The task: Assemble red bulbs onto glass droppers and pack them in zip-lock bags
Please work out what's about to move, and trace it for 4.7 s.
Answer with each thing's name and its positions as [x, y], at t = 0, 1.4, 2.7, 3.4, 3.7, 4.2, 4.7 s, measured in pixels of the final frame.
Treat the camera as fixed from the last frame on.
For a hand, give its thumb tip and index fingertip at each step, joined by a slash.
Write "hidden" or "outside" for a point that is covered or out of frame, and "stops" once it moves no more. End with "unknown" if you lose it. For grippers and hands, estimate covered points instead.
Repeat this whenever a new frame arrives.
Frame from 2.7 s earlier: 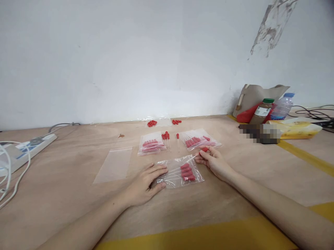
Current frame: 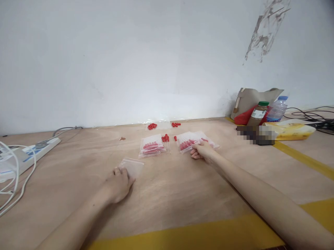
glass dropper with red bulb: [176, 142] [192, 135] [199, 152] [199, 152] [197, 153] [191, 157] [195, 153]
right hand: [190, 146]/[192, 148] [188, 136]/[193, 128] [199, 147]/[205, 141] [199, 146]/[205, 141] [197, 148]/[203, 143] [200, 151]/[199, 150] [204, 145]/[205, 145]

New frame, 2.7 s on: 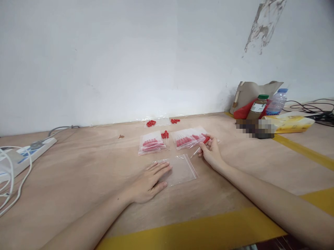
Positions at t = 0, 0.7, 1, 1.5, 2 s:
glass dropper with red bulb: [200, 147] [200, 147] [198, 148] [192, 152] [196, 149]
right hand: [199, 142]/[205, 136] [200, 142]/[205, 136] [197, 143]/[203, 138] [201, 146]/[200, 145] [204, 140]/[205, 140]

